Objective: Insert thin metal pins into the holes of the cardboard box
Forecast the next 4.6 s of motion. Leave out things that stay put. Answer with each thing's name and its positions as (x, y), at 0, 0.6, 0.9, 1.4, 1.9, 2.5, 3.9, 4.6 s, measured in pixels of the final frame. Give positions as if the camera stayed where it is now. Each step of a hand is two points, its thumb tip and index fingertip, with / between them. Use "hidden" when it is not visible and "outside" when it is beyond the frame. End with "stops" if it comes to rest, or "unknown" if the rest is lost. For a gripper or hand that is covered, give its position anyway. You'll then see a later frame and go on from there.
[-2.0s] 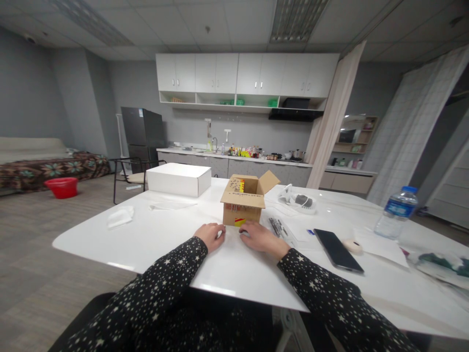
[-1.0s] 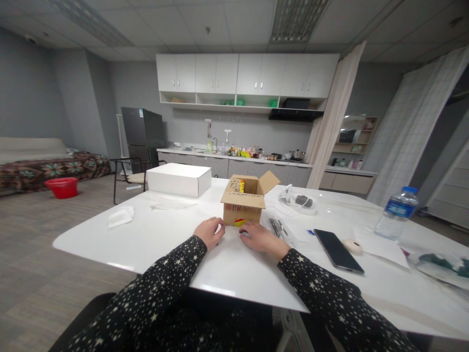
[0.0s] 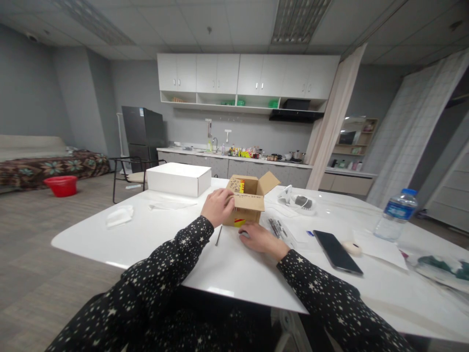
left hand: (232, 199)/(234, 197) (233, 198)/(236, 199) (231, 197)/(235, 197) (231, 197)/(235, 198) (230, 198)/(236, 197) (232, 198)/(239, 194) (233, 194)/(230, 195) (233, 189)/(231, 186)

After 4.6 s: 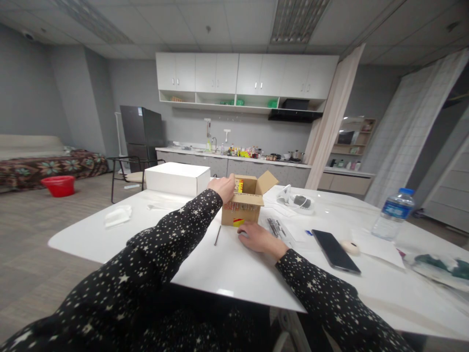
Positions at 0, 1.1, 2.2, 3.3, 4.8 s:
thin metal pin: hidden hidden hidden (223, 243) (222, 231)
left hand: (234, 185)/(231, 183) (246, 181)/(246, 180) (236, 238)/(236, 237) (226, 247)/(230, 247) (218, 243)/(224, 243)

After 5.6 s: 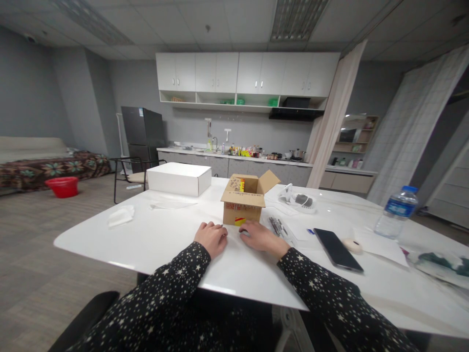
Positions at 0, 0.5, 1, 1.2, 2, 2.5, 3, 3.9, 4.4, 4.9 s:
left hand: (224, 237)/(226, 237) (224, 237)/(226, 239) (228, 228)/(229, 229) (230, 219)/(233, 218) (239, 208)/(241, 198) (245, 209)/(244, 201) (241, 199)/(241, 203) (242, 193)/(247, 194) stops

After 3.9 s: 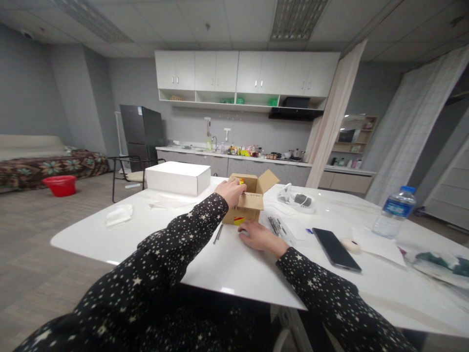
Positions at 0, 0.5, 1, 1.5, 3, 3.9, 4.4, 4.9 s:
left hand: (237, 193)/(243, 193) (237, 192)/(243, 190) (238, 192)/(242, 191) (237, 190)/(237, 190) (253, 181)/(255, 181) (235, 229)/(239, 228) (233, 235)/(236, 234) (231, 241)/(233, 240)

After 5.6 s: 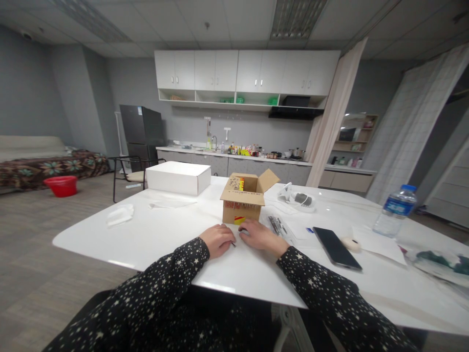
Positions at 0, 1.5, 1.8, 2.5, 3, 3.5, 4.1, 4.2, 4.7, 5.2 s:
thin metal pin: (232, 243) (220, 238) (220, 238) (220, 236) (220, 236) (220, 236) (221, 235) (222, 234) (222, 234) (219, 237)
left hand: (229, 242)/(235, 244) (225, 241)/(227, 241) (224, 241)/(228, 238) (218, 244)/(226, 235) (217, 245)/(225, 236) (215, 245)/(225, 238) (215, 244)/(225, 239) (215, 244)/(225, 239) (218, 246)/(228, 241) (221, 242)/(226, 239)

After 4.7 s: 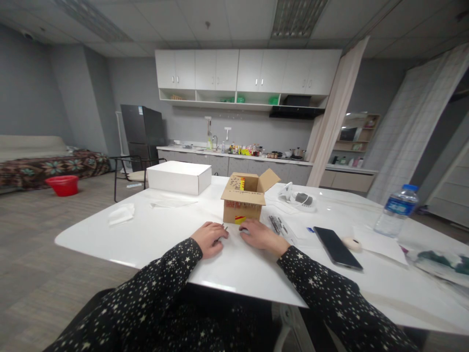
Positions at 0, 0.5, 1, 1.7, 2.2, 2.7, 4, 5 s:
left hand: (218, 245)/(228, 240) (221, 242)/(225, 238) (233, 230)/(228, 233) (254, 192)/(254, 181) (254, 197)/(250, 193) (254, 197)/(250, 201) (236, 191)/(240, 193) (239, 191)/(243, 193)

